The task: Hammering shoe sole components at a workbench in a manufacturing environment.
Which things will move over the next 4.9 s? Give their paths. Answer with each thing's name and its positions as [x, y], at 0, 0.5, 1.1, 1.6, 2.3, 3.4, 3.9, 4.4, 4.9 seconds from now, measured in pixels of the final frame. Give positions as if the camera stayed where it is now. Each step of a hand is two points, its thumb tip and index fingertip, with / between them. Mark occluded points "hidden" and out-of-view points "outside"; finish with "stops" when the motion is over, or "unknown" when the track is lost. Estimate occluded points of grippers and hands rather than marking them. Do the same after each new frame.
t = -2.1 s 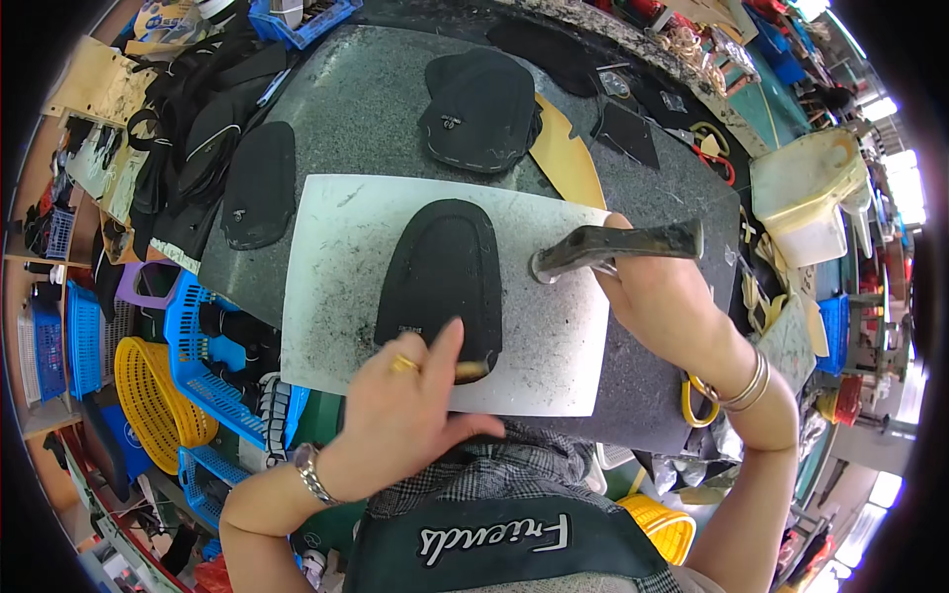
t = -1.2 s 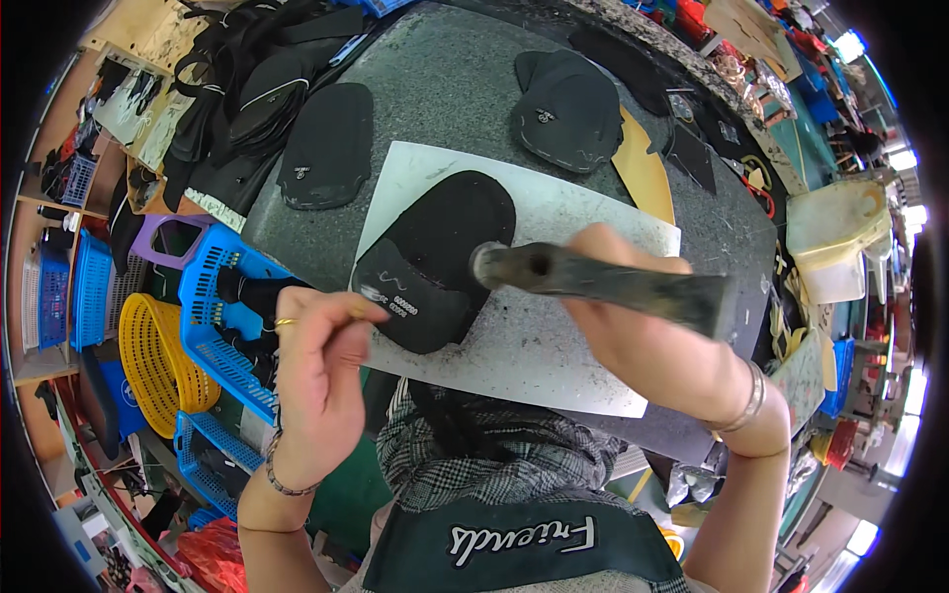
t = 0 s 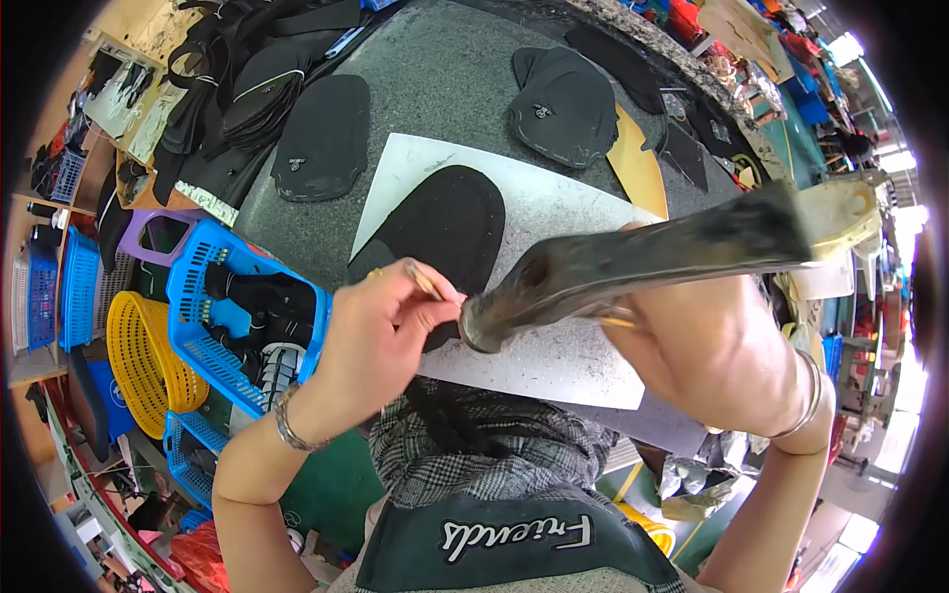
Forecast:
metal cobbler's hammer: [630, 264] [651, 205] [650, 201] [633, 227] [621, 209] [663, 148] [661, 124] [621, 184] [657, 133]
small metal punch: [424, 283] [422, 275] [421, 266] hidden hidden hidden hidden hidden [435, 213]
left hand: [445, 307]/[446, 301] [456, 326]/[462, 313] [448, 293]/[445, 281] [442, 304]/[463, 283] [460, 297]/[475, 277] [454, 281]/[448, 270] [463, 272]/[456, 262] [474, 273]/[474, 261] [478, 254]/[468, 232]
right hand: [616, 323]/[589, 273] [627, 282]/[622, 198] [626, 271]/[608, 223] [632, 284]/[600, 247] [623, 270]/[599, 219] [648, 227]/[638, 163] [650, 208]/[640, 155] [642, 273]/[620, 244] [653, 209]/[633, 156]

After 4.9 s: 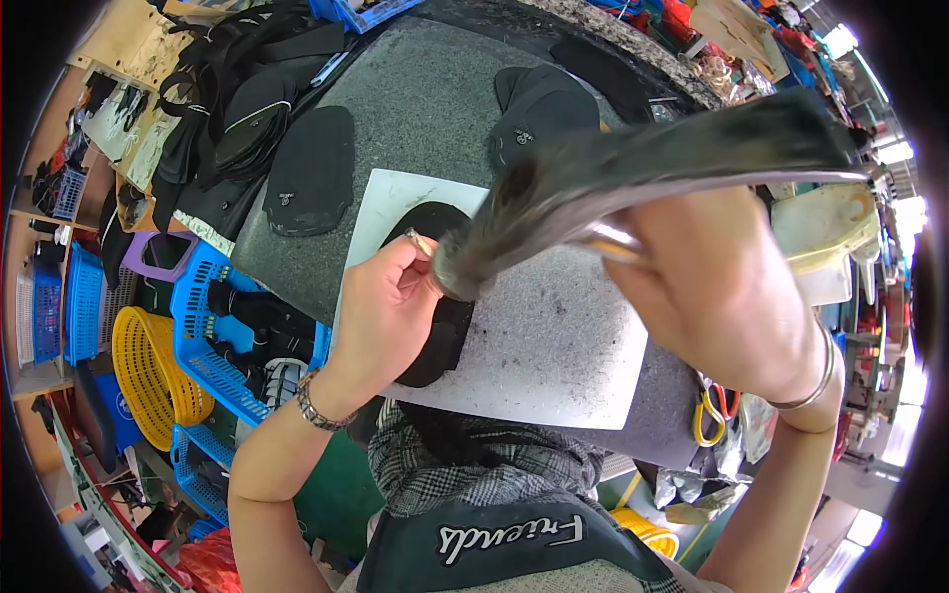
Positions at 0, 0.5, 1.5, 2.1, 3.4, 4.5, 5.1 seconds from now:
metal cobbler's hammer: [630, 170] [632, 105] [627, 127] [616, 97] [557, 127] [583, 37] [566, 217]
small metal punch: [421, 245] hidden hidden hidden hidden hidden [353, 283]
left hand: [464, 284]/[453, 263] [454, 273]/[445, 267] [472, 268]/[468, 261] [454, 242]/[448, 233] [468, 236]/[461, 232] [446, 210]/[444, 208] [402, 286]/[396, 276]
right hand: [626, 247]/[602, 198] [624, 226]/[608, 167] [620, 204]/[590, 155] [609, 197]/[579, 147] [601, 202]/[575, 160] [603, 127]/[585, 64] [596, 253]/[577, 227]

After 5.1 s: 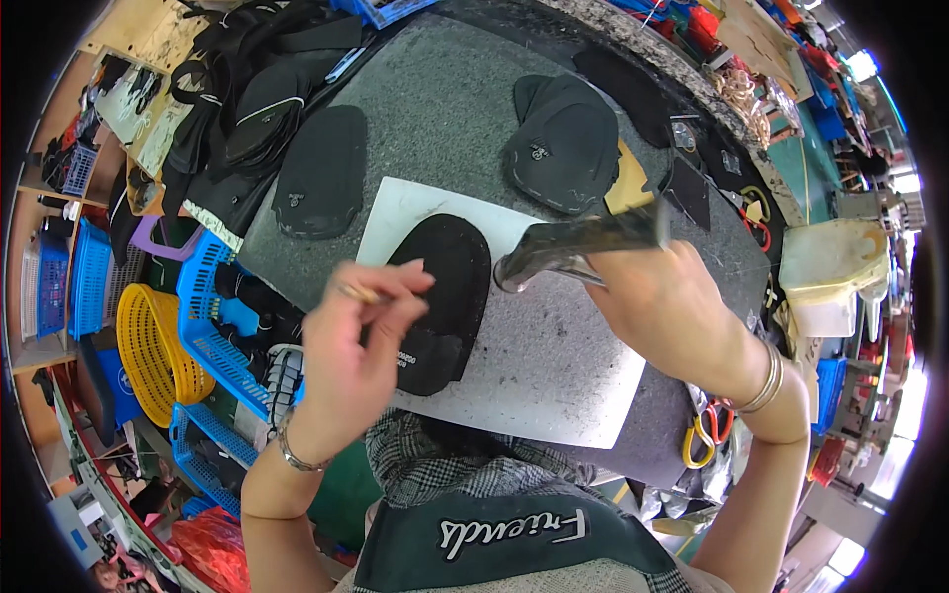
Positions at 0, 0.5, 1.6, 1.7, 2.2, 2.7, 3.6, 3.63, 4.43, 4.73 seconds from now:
metal cobbler's hammer: [578, 240] [573, 373] [575, 415] [554, 401] [597, 377] [629, 335] [553, 338] [557, 339] [640, 293] [658, 265]
small metal punch: [360, 294] [377, 356] [425, 324] [429, 322] [438, 327] [432, 326] [422, 323] [422, 324] hidden hidden
left hand: [409, 299]/[403, 289] [409, 367]/[416, 352] [449, 363]/[451, 356] [450, 349]/[441, 339] [451, 349]/[441, 346] [456, 360]/[447, 352] [447, 338]/[442, 334] [448, 339]/[443, 336] [453, 338]/[451, 334] [451, 329]/[453, 317]
right hand: [605, 279]/[588, 252] [586, 355]/[593, 331] [551, 411]/[556, 404] [557, 401]/[554, 401] [559, 397]/[565, 385] [551, 368]/[542, 362] [556, 361]/[550, 325] [557, 366]/[546, 326] [611, 375]/[582, 330] [609, 355]/[580, 307]

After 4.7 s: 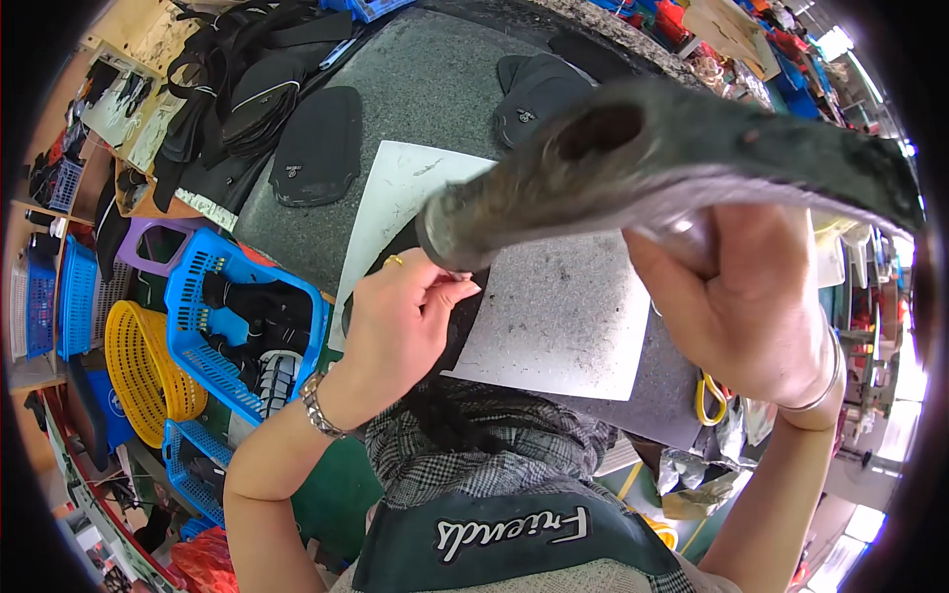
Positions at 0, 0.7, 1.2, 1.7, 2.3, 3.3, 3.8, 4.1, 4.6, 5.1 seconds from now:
metal cobbler's hammer: [660, 156] [634, 200] [633, 177] [658, 102] [633, 77] [605, 204] [584, 286] [593, 294] stops
black shoe sole piece: [457, 311] [457, 311] [457, 311] [457, 311] [457, 311] [434, 268] [436, 240] stops
small metal punch: hidden hidden [438, 224] hidden hidden [497, 317] [445, 292] [450, 281] [453, 272] [453, 280]
left hand: [458, 288]/[461, 272] [457, 278]/[461, 263] [465, 255]/[464, 244] [468, 243]/[463, 241] [472, 240]/[467, 235] [470, 317]/[488, 262] [431, 308]/[442, 297] [472, 307]/[477, 294] [468, 303]/[472, 297] [472, 299]/[478, 291]
right hand: [630, 256]/[599, 196] [618, 256]/[584, 194] [632, 249]/[598, 188] [646, 195]/[630, 135] [644, 215]/[617, 153] [614, 251]/[610, 216] [599, 296]/[585, 266] [594, 318]/[587, 281] [595, 320]/[578, 270] [591, 318]/[582, 273]

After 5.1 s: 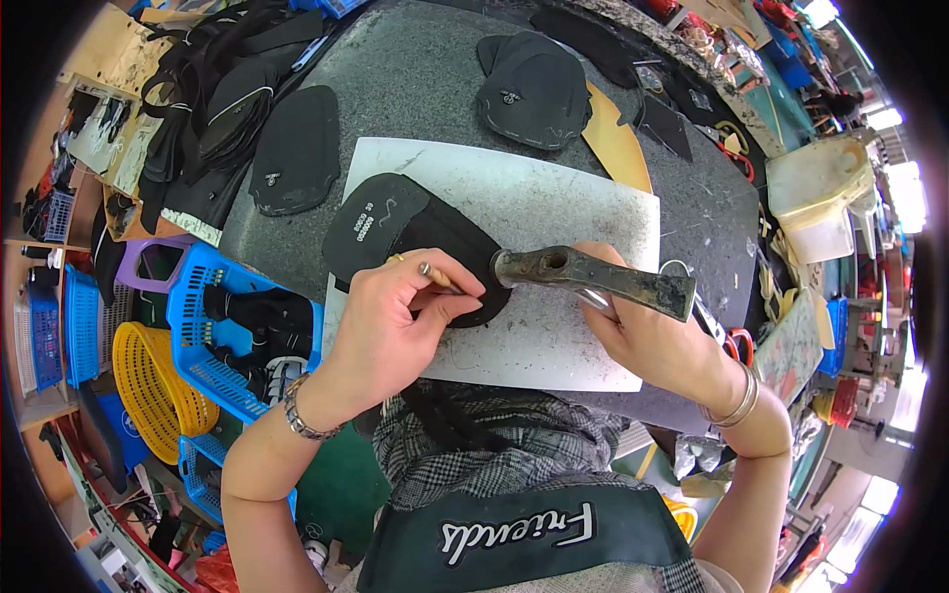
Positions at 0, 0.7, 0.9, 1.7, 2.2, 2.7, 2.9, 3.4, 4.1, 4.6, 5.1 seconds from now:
metal cobbler's hammer: [596, 276] [698, 214] [721, 163] [657, 250] [696, 189] [558, 226] [585, 219] [641, 236] [566, 262] [594, 215] [640, 208]
black shoe sole piece: [412, 240] [412, 240] [412, 240] [412, 240] [412, 240] [412, 240] [425, 266] [442, 242] stops
small metal punch: [440, 279] [459, 256] [466, 268] [468, 242] [453, 232] [461, 295] [463, 317] [331, 233] [394, 308] [406, 288] [418, 291]
left hand: [462, 296]/[467, 288] [485, 281]/[475, 271] [487, 287]/[476, 281] [488, 276]/[489, 265] [486, 261]/[479, 253] [407, 238]/[412, 233] [445, 325]/[459, 261] [347, 267]/[343, 251] [423, 327]/[428, 312] [427, 318]/[430, 307] [443, 314]/[438, 310]
right hand: [591, 306]/[577, 259] [677, 281]/[665, 229] [698, 249]/[706, 179] [663, 307]/[645, 262] [692, 279]/[669, 210] [624, 273]/[610, 232] [622, 281]/[617, 252] [632, 287]/[637, 242] [582, 293]/[564, 245] [587, 283]/[585, 239] [605, 272]/[604, 210]

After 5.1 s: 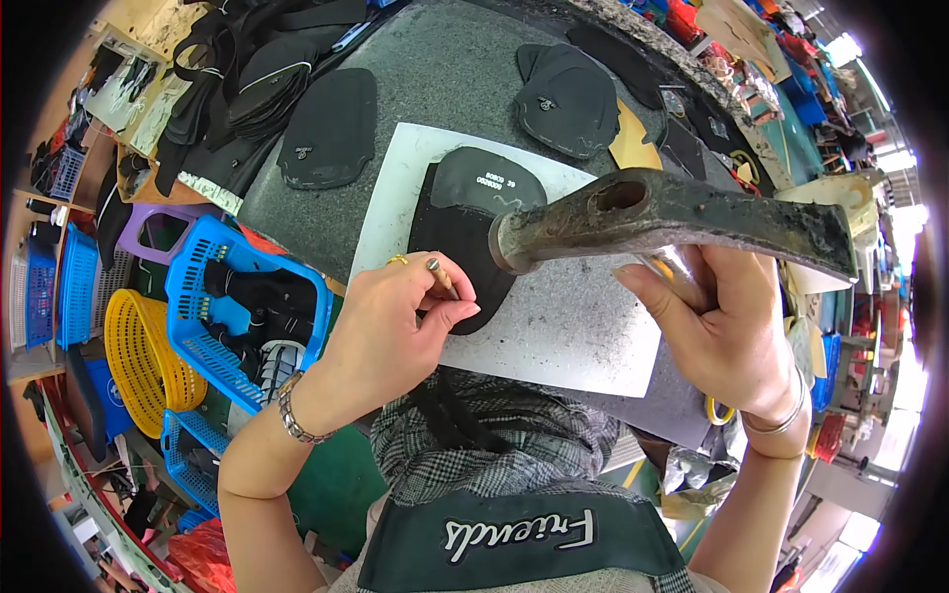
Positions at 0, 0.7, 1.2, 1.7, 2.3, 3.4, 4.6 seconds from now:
metal cobbler's hammer: [667, 215] [645, 244] [651, 239] [651, 258] [654, 262] [654, 141] [655, 138]
black shoe sole piece: [467, 234] [476, 246] [435, 308] [424, 271] stops
small metal punch: [442, 279] [460, 317] [397, 183] [364, 232] [409, 273] [438, 256] [432, 216]
left hand: [464, 303]/[460, 299] [451, 356]/[457, 273] [428, 235]/[395, 216] [365, 263]/[372, 240] [436, 292]/[439, 278] [459, 277]/[441, 271] [461, 249]/[454, 238]
right hand: [630, 271]/[636, 213] [636, 286]/[650, 271] [632, 282]/[648, 257] [635, 292]/[642, 270] [635, 293]/[641, 272] [644, 242]/[641, 180] [644, 226]/[626, 154]

